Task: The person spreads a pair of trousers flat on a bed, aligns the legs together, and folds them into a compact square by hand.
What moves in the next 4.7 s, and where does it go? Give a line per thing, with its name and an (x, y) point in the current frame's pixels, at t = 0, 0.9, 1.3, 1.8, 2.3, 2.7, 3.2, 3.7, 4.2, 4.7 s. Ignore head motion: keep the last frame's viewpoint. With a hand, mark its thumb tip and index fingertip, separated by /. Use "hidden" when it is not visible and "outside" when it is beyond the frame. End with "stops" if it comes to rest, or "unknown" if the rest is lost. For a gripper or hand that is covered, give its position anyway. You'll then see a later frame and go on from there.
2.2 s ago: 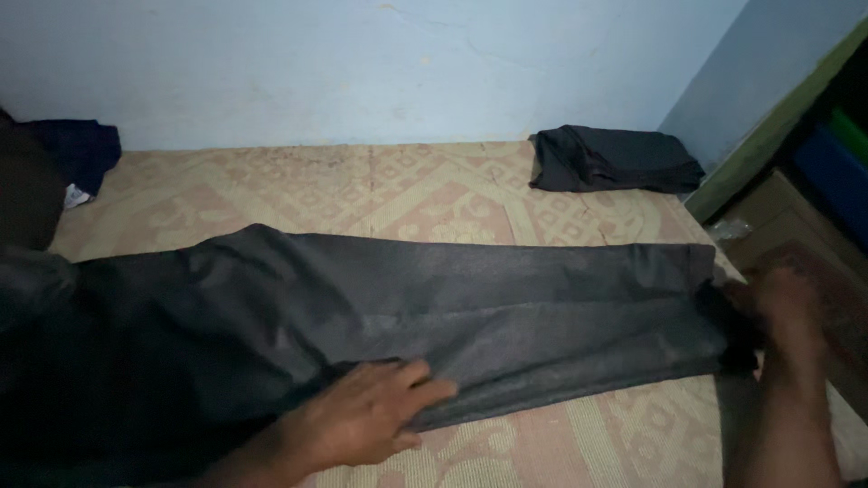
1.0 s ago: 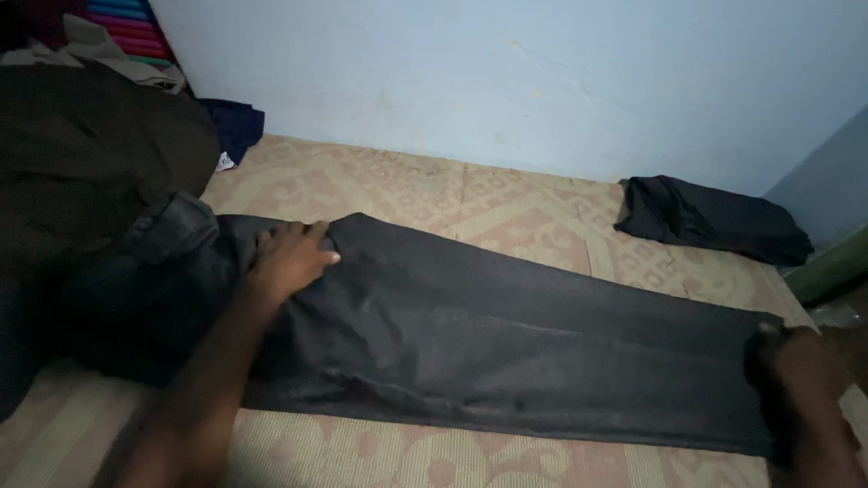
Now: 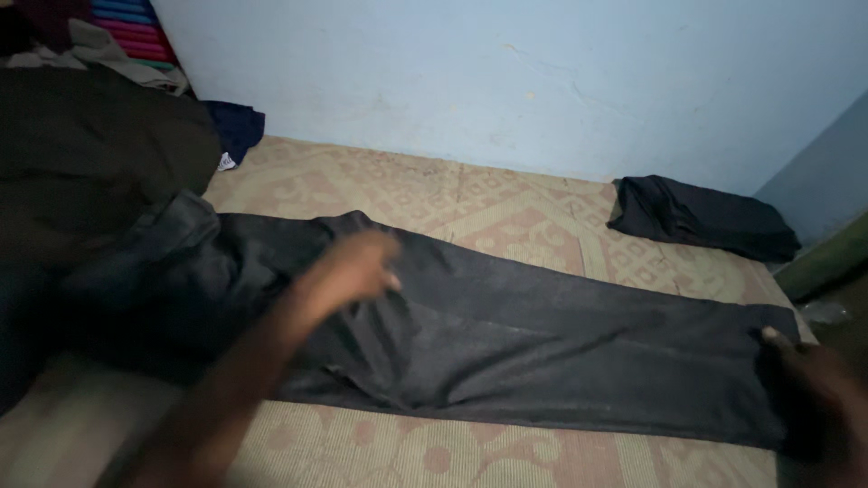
dark gray trousers: (427, 332) (443, 321) (464, 316) (446, 315) (445, 314) (456, 316) (456, 316) (453, 310) (457, 306) (471, 314)
left hand: (396, 283)/(396, 249) (378, 247)/(363, 218) (366, 267)/(360, 246) (375, 366)/(366, 362) (184, 272)/(140, 274) (192, 286)/(181, 253) (130, 269)/(120, 267) (341, 375)/(350, 356) (334, 381)/(336, 357) (405, 218)/(404, 197)
right hand: (763, 326)/(784, 370) (785, 349)/(823, 371) (760, 355)/(798, 357) (481, 370)/(486, 297) (455, 377)/(465, 293) (480, 360)/(501, 289) (475, 361)/(495, 283) (467, 385)/(459, 360) (444, 430)/(437, 361) (437, 441)/(422, 384)

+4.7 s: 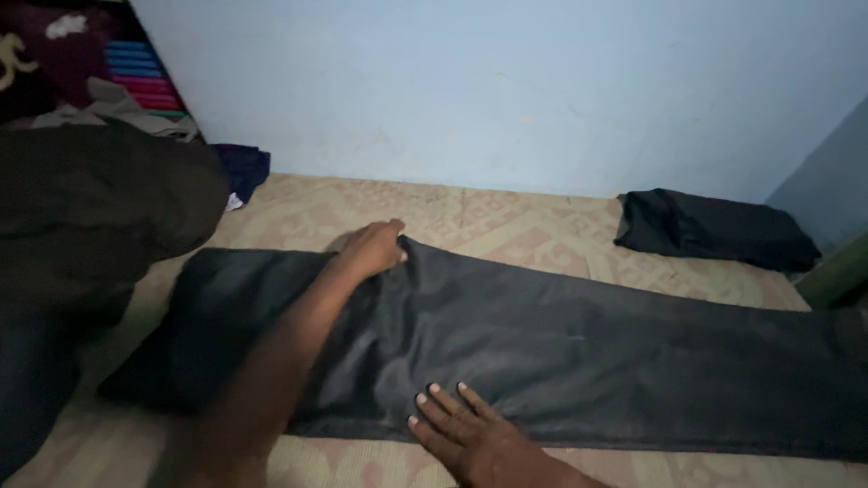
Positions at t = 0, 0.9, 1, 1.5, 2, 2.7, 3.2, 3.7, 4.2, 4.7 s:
dark gray trousers: (468, 346) (447, 344) (449, 340) (451, 349) (444, 348) (438, 342) (437, 338) (439, 340) (438, 344) (449, 344)
left hand: (400, 251)/(398, 231) (222, 282)/(196, 261) (197, 284)/(175, 281) (195, 286)/(186, 282) (185, 286)/(172, 285) (189, 314)/(158, 277) (164, 358)/(170, 299) (161, 360)/(165, 304) (139, 329)/(154, 304) (205, 302)/(169, 313)
right hand: (435, 483)/(419, 421) (551, 356)/(566, 300) (556, 355)/(571, 298) (576, 355)/(599, 304) (529, 409)/(544, 332) (526, 408)/(540, 335) (524, 407)/(537, 333) outside/(360, 399) outside/(368, 396) outside/(372, 399)

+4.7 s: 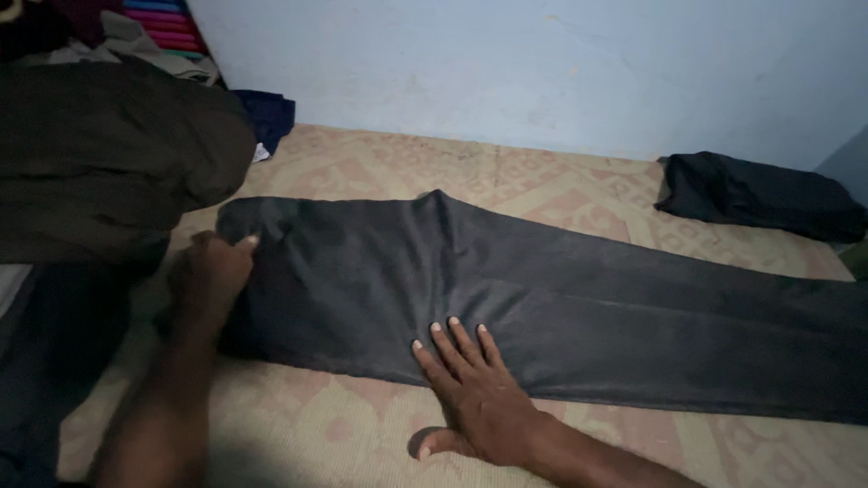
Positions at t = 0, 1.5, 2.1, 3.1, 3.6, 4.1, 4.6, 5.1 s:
dark gray trousers: (495, 298) (579, 329) (636, 314) (487, 296) (518, 297) (514, 296) (529, 291) (519, 295)
left hand: (247, 246)/(211, 255) (555, 292)/(549, 290) (486, 258)/(477, 271) (357, 259)/(324, 247) (443, 273)/(427, 224) (452, 279)/(433, 237) (600, 397)/(608, 363) (688, 416)/(689, 404)
right hand: (417, 452)/(422, 348) (573, 285)/(592, 293) (754, 308)/(786, 301) (577, 294)/(587, 287) (664, 303)/(676, 263) (691, 325)/(714, 267) (730, 427)/(713, 309) (721, 375)/(726, 299)

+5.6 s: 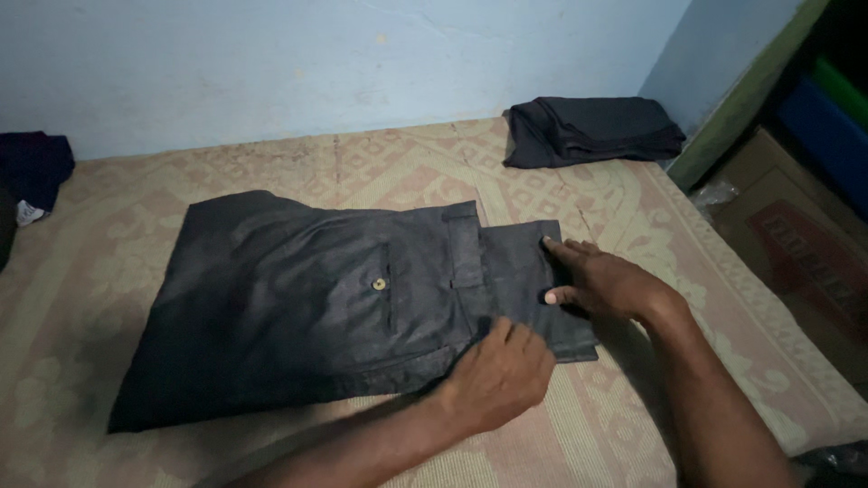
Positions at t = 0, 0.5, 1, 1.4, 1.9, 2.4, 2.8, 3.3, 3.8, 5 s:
dark gray trousers: (346, 305) (350, 304) (343, 305) (364, 292) (383, 298) (387, 294) (345, 285) (333, 289) (328, 295) (347, 286)
left hand: (529, 374)/(526, 367) (538, 387)/(549, 370) (541, 398)/(554, 386) (393, 297)/(398, 287) (224, 268)/(198, 280) (227, 269)/(208, 281) (178, 276)/(155, 281) (179, 286)/(151, 292) (179, 290)/(152, 292) (276, 320)/(244, 274)
right hand: (551, 303)/(555, 240) (544, 264)/(570, 235) (470, 308)/(486, 236) (529, 278)/(525, 224) (528, 261)/(559, 257) (524, 249)/(559, 237) (479, 229)/(506, 200) (500, 324)/(469, 276) (469, 340)/(471, 262) (426, 356)/(417, 257)

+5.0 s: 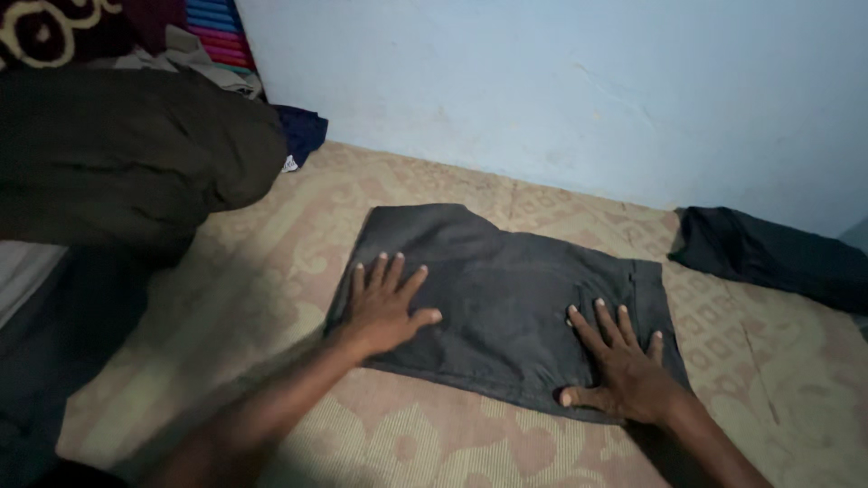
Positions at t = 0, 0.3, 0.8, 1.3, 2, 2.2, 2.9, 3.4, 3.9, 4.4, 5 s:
dark gray trousers: (505, 312) (495, 314) (507, 314) (510, 313) (498, 302) (500, 309) (514, 316) (568, 326) (574, 322) (571, 319) (565, 316)
left hand: (438, 314)/(422, 266) (423, 256)/(405, 219) (430, 246)/(409, 212) (427, 244)/(403, 209) (515, 373)/(516, 315) (463, 363)/(459, 305) (355, 324)/(329, 297) (499, 302)/(493, 269) (560, 403)/(574, 348) (503, 387)/(517, 347) (518, 412)/(535, 359)
right hand: (559, 407)/(574, 313) (561, 403)/(572, 316) (600, 320)/(627, 269) (606, 325)/(636, 268) (529, 405)/(533, 322) (528, 405)/(531, 322) (461, 482)/(481, 366) (429, 473)/(459, 372) (445, 462)/(454, 424) (541, 331)/(567, 311) (561, 327)/(578, 291)

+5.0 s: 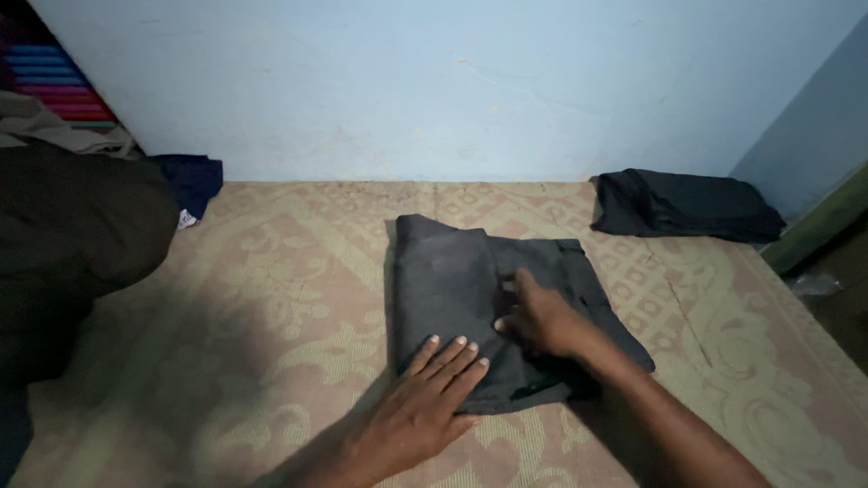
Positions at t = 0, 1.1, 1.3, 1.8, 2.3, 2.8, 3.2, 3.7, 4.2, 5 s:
dark gray trousers: (499, 314) (511, 326) (510, 326) (510, 327) (463, 329) (461, 317) (462, 317) (448, 323) stops
left hand: (473, 427)/(478, 368) (504, 359)/(495, 293) (506, 360)/(497, 293) (503, 363)/(501, 297) (507, 341)/(503, 287) (470, 301)/(466, 268) (452, 318)/(445, 288) (469, 300)/(467, 264) (450, 297)/(442, 255) (448, 299)/(446, 297)
right hand: (499, 325)/(509, 283) (571, 290)/(611, 301) (569, 293)/(611, 308) (573, 292)/(589, 291) (498, 271)/(495, 243) (440, 331)/(467, 271) (447, 322)/(470, 265) (424, 347)/(451, 284) (402, 390)/(446, 304) (433, 336)/(455, 295)

